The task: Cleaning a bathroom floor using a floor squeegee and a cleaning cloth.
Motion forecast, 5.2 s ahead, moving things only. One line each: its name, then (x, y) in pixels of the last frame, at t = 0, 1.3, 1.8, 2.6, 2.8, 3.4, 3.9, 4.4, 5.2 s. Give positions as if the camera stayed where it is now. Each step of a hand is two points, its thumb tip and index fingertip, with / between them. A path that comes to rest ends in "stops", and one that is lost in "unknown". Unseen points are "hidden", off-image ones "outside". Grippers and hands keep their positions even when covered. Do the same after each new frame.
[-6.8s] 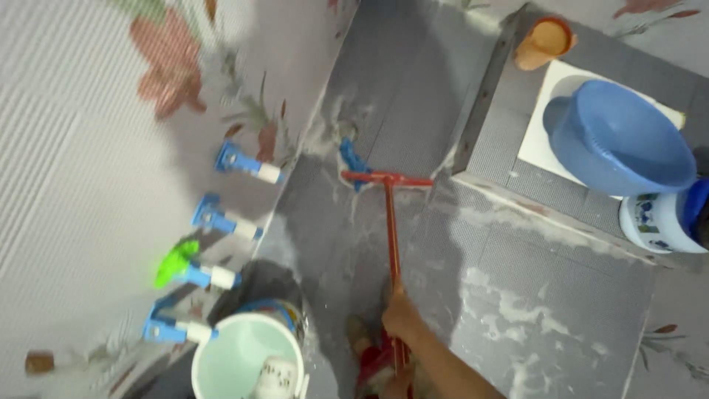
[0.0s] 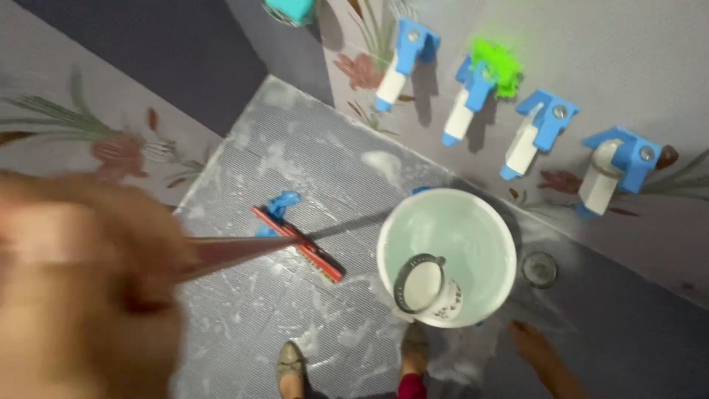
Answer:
red long-handled floor squeegee: (249, 248) (257, 257) (101, 153) outside (178, 213) stops
blue cleaning cloth: (277, 211) (277, 211) (277, 211) (277, 211) (277, 211) (273, 213) (327, 163) (307, 177) (319, 161)
right hand: (515, 319)/(511, 327) (200, 319)/(211, 303) outside (113, 152)/(130, 130) (212, 189)/(221, 175) (288, 193)/(287, 188) (341, 170)/(345, 170) (332, 173)/(337, 172) (366, 208)/(367, 202)

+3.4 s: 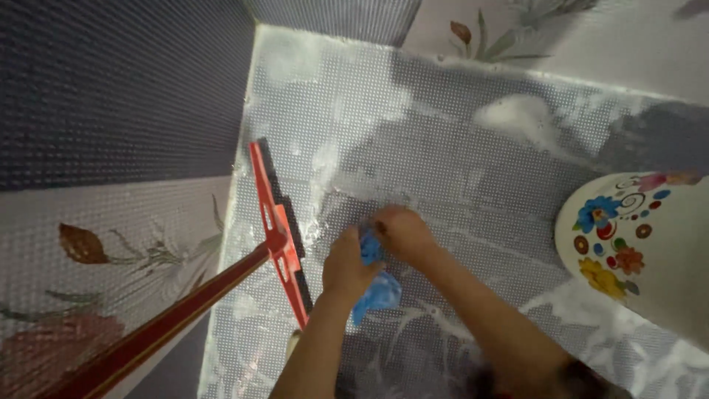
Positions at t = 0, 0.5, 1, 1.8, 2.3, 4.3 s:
blue cleaning cloth: (377, 279) (500, 175) (501, 235) (463, 172) (458, 169) (569, 27)
left hand: (372, 260)/(357, 239) (356, 206)/(355, 195) (448, 243)/(449, 225) (317, 210)/(310, 201) (395, 204)/(391, 173) unknown
right hand: (385, 235)/(376, 225) (534, 179)/(535, 175) (559, 206)/(561, 197) (559, 221)/(556, 208) (472, 201)/(486, 175) outside

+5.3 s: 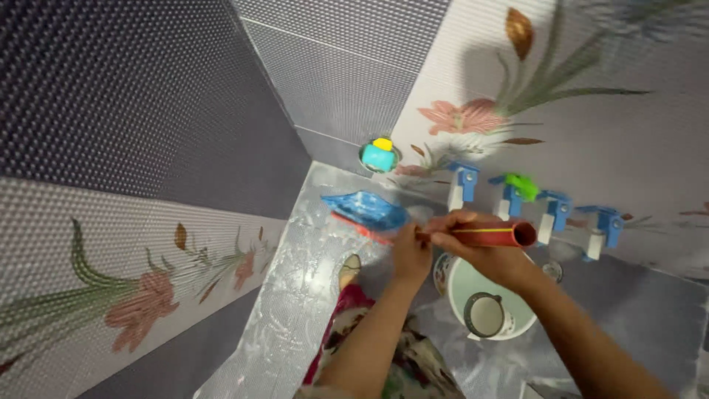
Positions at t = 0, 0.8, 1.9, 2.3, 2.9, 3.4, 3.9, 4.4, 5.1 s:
red long-handled floor squeegee: (427, 235) (379, 208) (392, 203) (388, 206) (397, 258) (418, 299) (399, 249) (471, 322) (475, 265)
blue cleaning cloth: (366, 209) (354, 204) (373, 187) (377, 177) (378, 201) (392, 189) (384, 195) (427, 204) (434, 205)
left hand: (427, 240)/(419, 229) (408, 209)/(399, 209) (405, 208)/(406, 215) (399, 217)/(403, 226) (420, 285)/(416, 295) (449, 352)/(442, 357) (419, 276)/(417, 287) (502, 374)/(500, 385) (499, 298)/(498, 309)
right hand: (437, 242)/(436, 233) (391, 207)/(386, 202) (421, 216)/(412, 210) (393, 244)/(394, 237) (403, 324)/(410, 331) outside (406, 304)/(411, 310) outside (498, 337)/(508, 349)

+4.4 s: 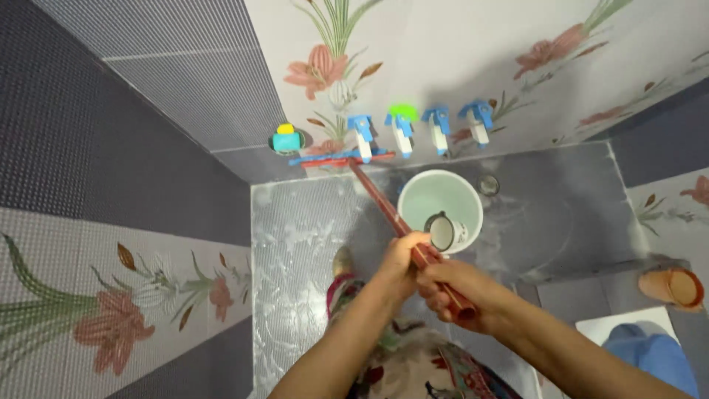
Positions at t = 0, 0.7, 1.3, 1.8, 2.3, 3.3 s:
red long-handled floor squeegee: (384, 206) (394, 178) (425, 187) (404, 184) (391, 210) (329, 223)
blue cleaning cloth: (338, 156) (364, 148) (392, 148) (379, 159) (347, 157) (283, 175)
left hand: (423, 231)/(426, 240) (420, 197)/(424, 206) (456, 210)/(459, 219) (426, 198)/(431, 209) (430, 235)/(432, 243) (371, 247)/(371, 252)
right hand: (420, 274)/(433, 280) (420, 216)/(429, 219) (463, 239)/(475, 242) (429, 216)/(440, 219) (436, 283)/(444, 283) (363, 304)/(363, 300)

